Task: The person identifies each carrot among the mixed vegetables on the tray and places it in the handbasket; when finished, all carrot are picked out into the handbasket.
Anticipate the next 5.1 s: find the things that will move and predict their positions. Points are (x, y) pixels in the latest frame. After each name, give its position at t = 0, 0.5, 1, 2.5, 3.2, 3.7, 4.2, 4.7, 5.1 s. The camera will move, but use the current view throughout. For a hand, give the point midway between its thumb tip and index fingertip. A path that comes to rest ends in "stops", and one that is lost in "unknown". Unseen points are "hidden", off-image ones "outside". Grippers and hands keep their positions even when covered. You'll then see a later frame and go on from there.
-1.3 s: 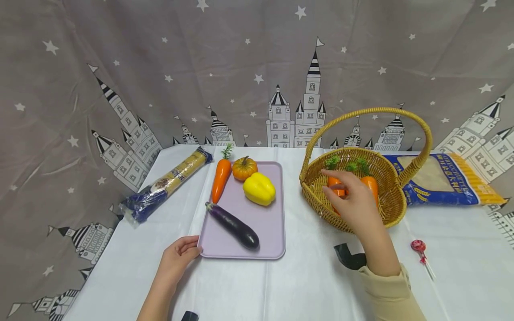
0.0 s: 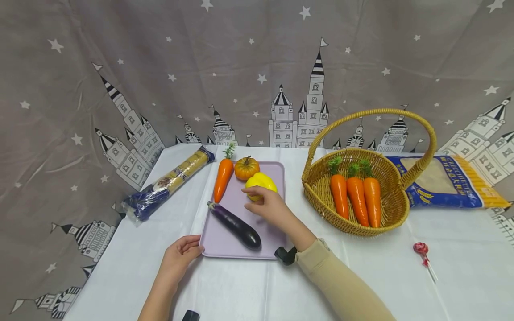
orange carrot with green top: (223, 178) (223, 178) (223, 178) (220, 173) (221, 170) (222, 162) (226, 162) (228, 155) (244, 152)
dark purple eggplant: (237, 226) (237, 226) (236, 225) (223, 226) stops
right hand: (235, 198) (219, 195) (212, 191) (201, 180) (203, 179) (205, 172) (210, 174) (214, 170) (231, 171)

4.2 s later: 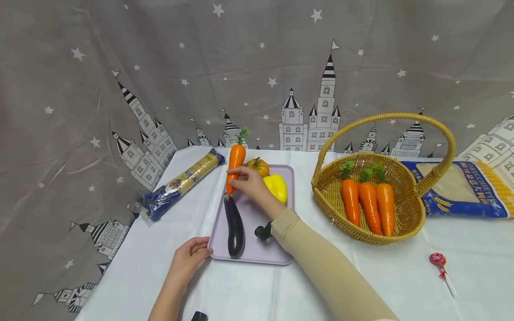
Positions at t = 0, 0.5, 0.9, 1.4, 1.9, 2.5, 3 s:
orange carrot with green top: (235, 165) (238, 158) (253, 156) (298, 157) (364, 165) (386, 181) (371, 193)
right hand: (220, 177) (223, 173) (240, 175) (283, 180) (344, 189) (365, 197) (355, 208)

